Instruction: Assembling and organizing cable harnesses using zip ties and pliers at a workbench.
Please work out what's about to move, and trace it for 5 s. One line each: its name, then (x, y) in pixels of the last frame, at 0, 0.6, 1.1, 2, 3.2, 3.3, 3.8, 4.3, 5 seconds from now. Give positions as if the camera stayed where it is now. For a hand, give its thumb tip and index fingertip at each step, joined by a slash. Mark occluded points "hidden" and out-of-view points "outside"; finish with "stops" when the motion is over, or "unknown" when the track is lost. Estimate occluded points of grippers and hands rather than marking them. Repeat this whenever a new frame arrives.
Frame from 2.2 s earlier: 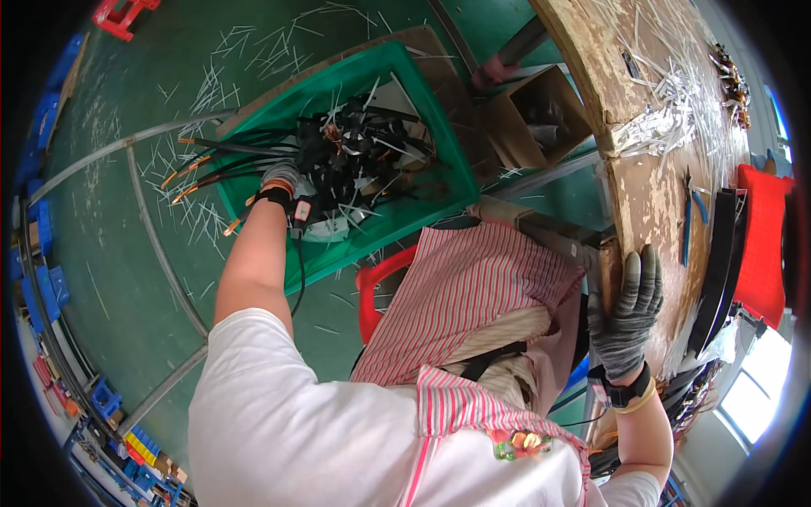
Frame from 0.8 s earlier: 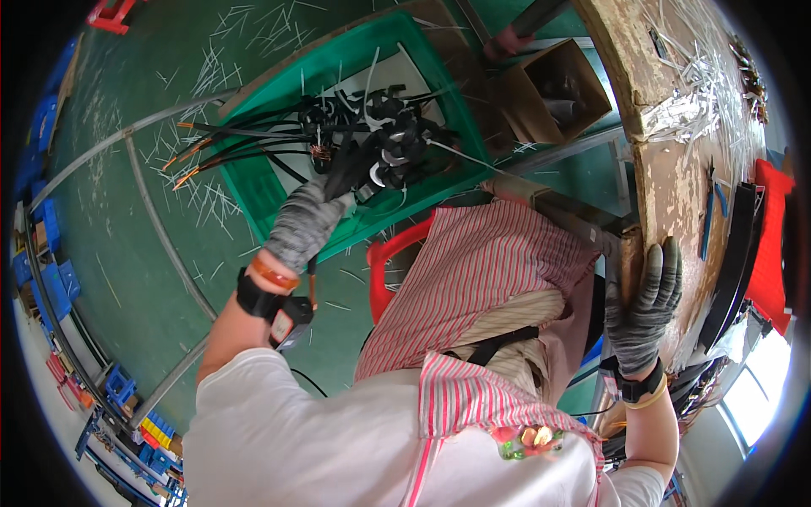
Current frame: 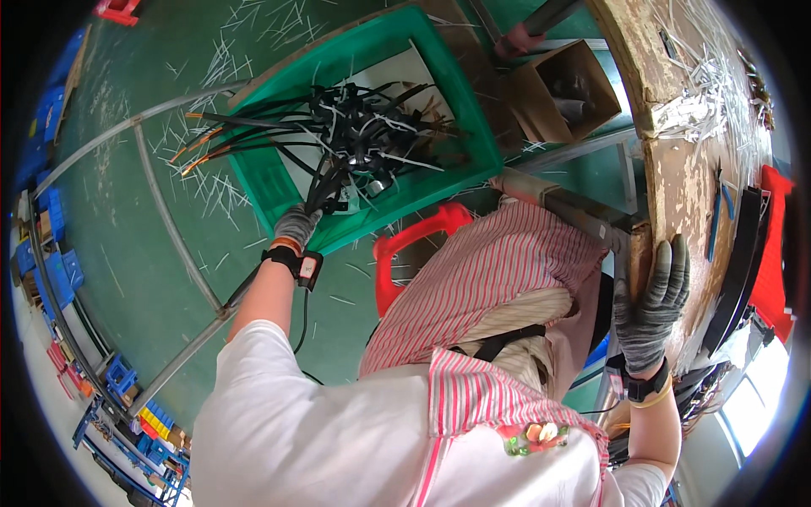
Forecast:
bundle of black cable harnesses: (348, 167) (363, 153) (378, 134) hidden hidden hidden hidden hidden hidden
black cable harness: hidden hidden hidden hidden hidden hidden hidden (706, 138) (695, 126)
blue-handled cutting pliers: (720, 200) (720, 200) (720, 200) (720, 200) (720, 200) (720, 200) (720, 200) (720, 200) (698, 163)
left hand: (320, 213)/(305, 207) (345, 189)/(341, 195) (248, 186)/(280, 177) unknown
right hand: (631, 278)/(667, 242) (628, 279)/(666, 240) (622, 277)/(666, 235) (649, 277)/(645, 255) (649, 281)/(644, 261) (644, 274)/(642, 254) (649, 275)/(646, 253) (696, 276)/(704, 259) (689, 214)/(709, 176)

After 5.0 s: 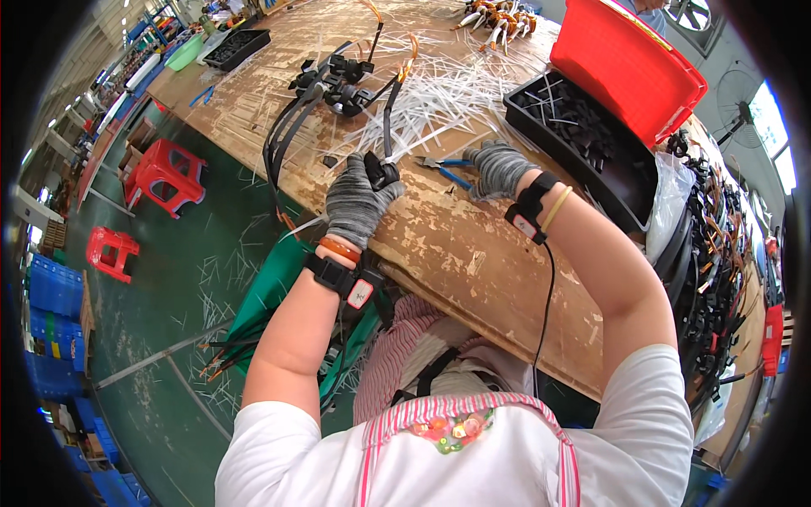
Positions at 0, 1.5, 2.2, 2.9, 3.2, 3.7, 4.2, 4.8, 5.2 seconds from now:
black cable harness: (380, 172) (381, 167) (420, 233) (426, 266) (427, 247) (364, 313) (348, 184) (379, 183) (398, 185)
blue-handled cutting pliers: (444, 167) (435, 176) (428, 205) (430, 220) (460, 206) (444, 197) (474, 165) (462, 176) (458, 191)
left hand: (401, 188)/(367, 164) (402, 184)/(368, 161) (413, 256)/(426, 241) (418, 293)/(439, 280) (439, 312)/(414, 277) (377, 325)/(340, 264) (372, 197)/(362, 172) (405, 191)/(395, 177) (411, 200)/(395, 179)
right hand: (476, 197)/(471, 157) (426, 185)/(423, 184) (424, 212)/(410, 220) (416, 232)/(405, 245) (453, 206)/(409, 223) (413, 210)/(412, 200) (457, 187)/(465, 167) (464, 194)/(463, 160) (472, 206)/(461, 168)

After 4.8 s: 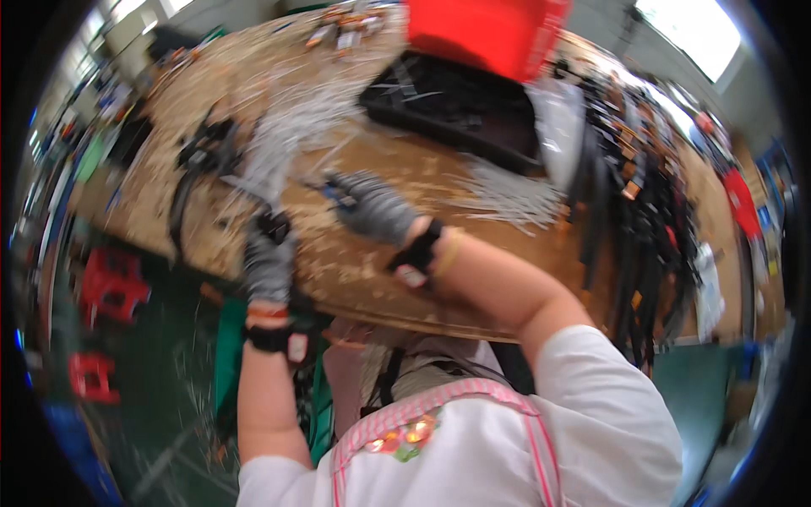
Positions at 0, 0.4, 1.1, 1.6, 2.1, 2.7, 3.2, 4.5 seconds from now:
black cable harness: (271, 226) (290, 220) (284, 228) (285, 224) (300, 254) (628, 196) (670, 266) (628, 243)
blue-handled cutting pliers: (332, 191) (336, 205) (323, 199) (328, 186) (345, 181) stops
left hand: (296, 224)/(284, 214) (305, 229)/(286, 216) (298, 228)/(282, 225) (302, 231)/(281, 222) (306, 259)/(286, 246) (382, 291)/(365, 264) (423, 279)/(427, 251) (410, 264)/(408, 244)
right hand: (345, 205)/(333, 175) (356, 214)/(335, 183) (329, 213)/(324, 202) (339, 200)/(337, 176) (328, 243)/(293, 222) (649, 259)/(648, 241) (661, 276)/(665, 281) (613, 261)/(614, 254)

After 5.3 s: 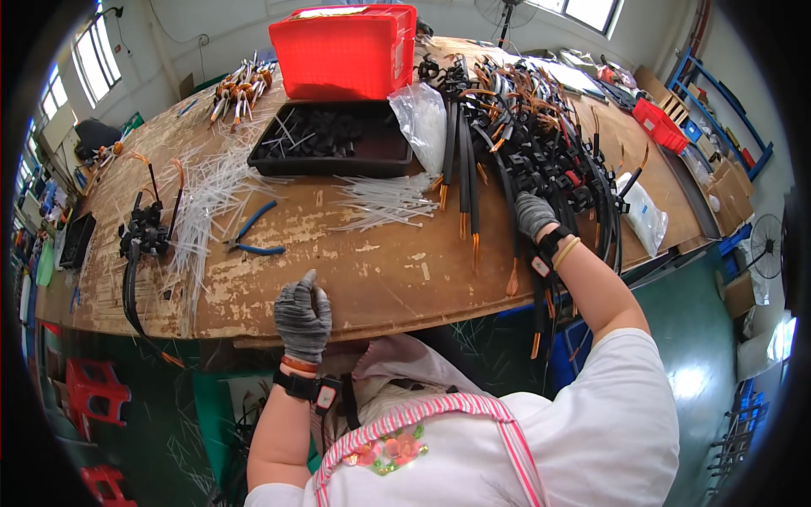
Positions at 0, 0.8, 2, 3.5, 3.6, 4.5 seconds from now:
black cable harness: hidden (153, 244) (157, 234) (189, 271) stops
blue-handled cutting pliers: (248, 237) (248, 237) (248, 237) (233, 237) (231, 238) (221, 254)
left hand: (318, 292)/(313, 274) (316, 283)/(310, 270) (152, 234)/(152, 213) (197, 266)/(193, 264) (197, 266)/(193, 264) (200, 279)/(188, 269)
right hand: (521, 210)/(521, 205) (475, 227)/(469, 215) (390, 244)/(377, 226) (252, 251)/(250, 235) (249, 254)/(247, 239) (235, 268)/(224, 242)

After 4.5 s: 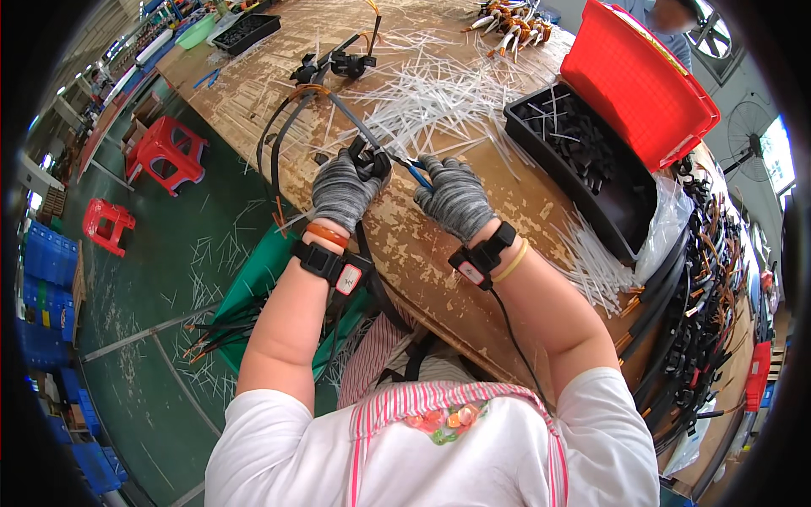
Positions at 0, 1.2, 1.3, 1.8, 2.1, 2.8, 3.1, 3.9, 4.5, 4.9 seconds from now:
black cable harness: (370, 161) (370, 158) (364, 160) (399, 218) (402, 202) (358, 185) (358, 185) (356, 186) (351, 184) (394, 242)
blue-handled cutting pliers: (414, 170) (415, 161) (419, 154) (403, 183) (421, 155) (412, 174) (399, 169) (391, 172) (464, 147) (462, 169)
left hand: (366, 166)/(360, 146) (368, 167)/(355, 150) (355, 165)/(347, 147) (386, 213)/(414, 201) (373, 228)/(357, 194) (377, 193)/(356, 179) (374, 199)/(357, 183) (375, 200)/(356, 184) (361, 192)/(355, 176) (371, 233)/(349, 196)
right hand: (418, 195)/(424, 160) (409, 176)/(405, 174) (414, 164)/(403, 164) (400, 185)/(387, 192) (398, 183)/(386, 176) (426, 189)/(419, 161) (419, 184)/(409, 155) (401, 185)/(392, 169) (433, 163)/(428, 142) (401, 255)/(381, 221)

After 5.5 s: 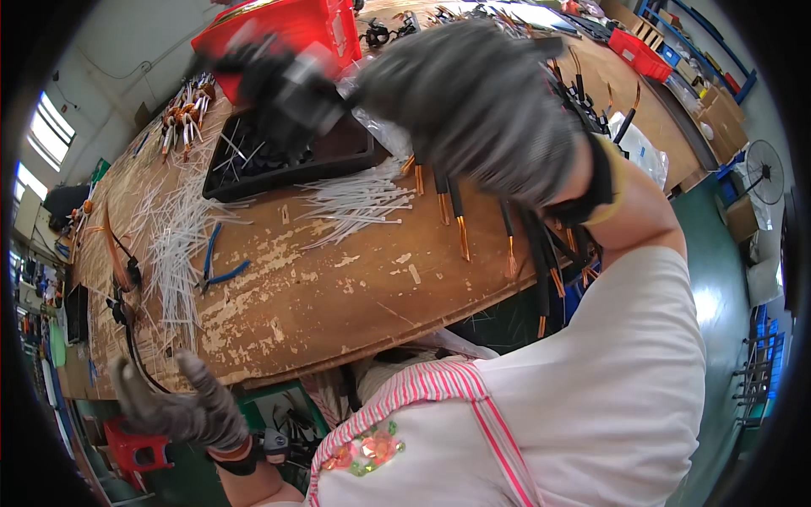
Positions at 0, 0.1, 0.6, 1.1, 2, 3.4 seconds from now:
black cable harness: (291, 95) (441, 20) (561, 148) (538, 175) (551, 187) hidden
left hand: (176, 352)/(126, 361) (219, 334)/(183, 327) (306, 303)/(292, 281) (303, 303)/(289, 283) (302, 304)/(293, 288) (314, 295)/(306, 281)
right hand: (369, 103)/(359, 95) (483, 55)/(474, 38) (560, 159)/(569, 166) (531, 211)/(534, 205) (550, 223)/(545, 212) (446, 81)/(424, 53)

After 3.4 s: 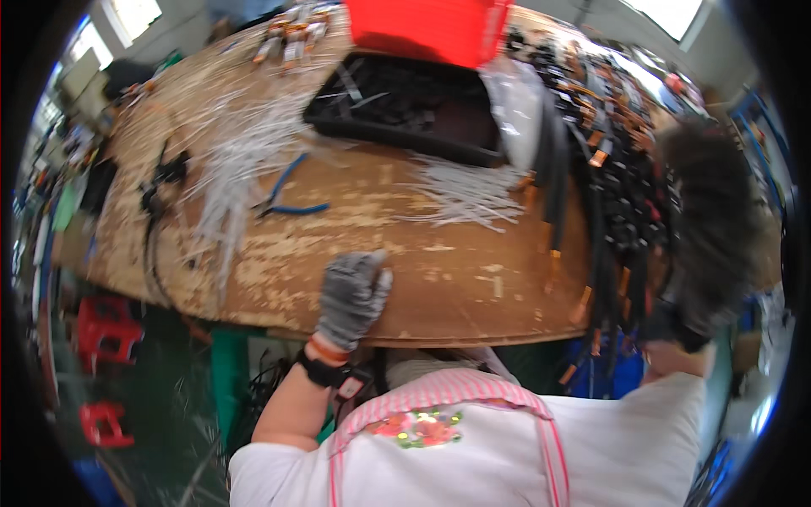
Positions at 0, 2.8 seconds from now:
left hand: (399, 266)/(398, 249) (41, 304)/(28, 285)
right hand: (670, 164)/(654, 121) (457, 87)/(437, 37)

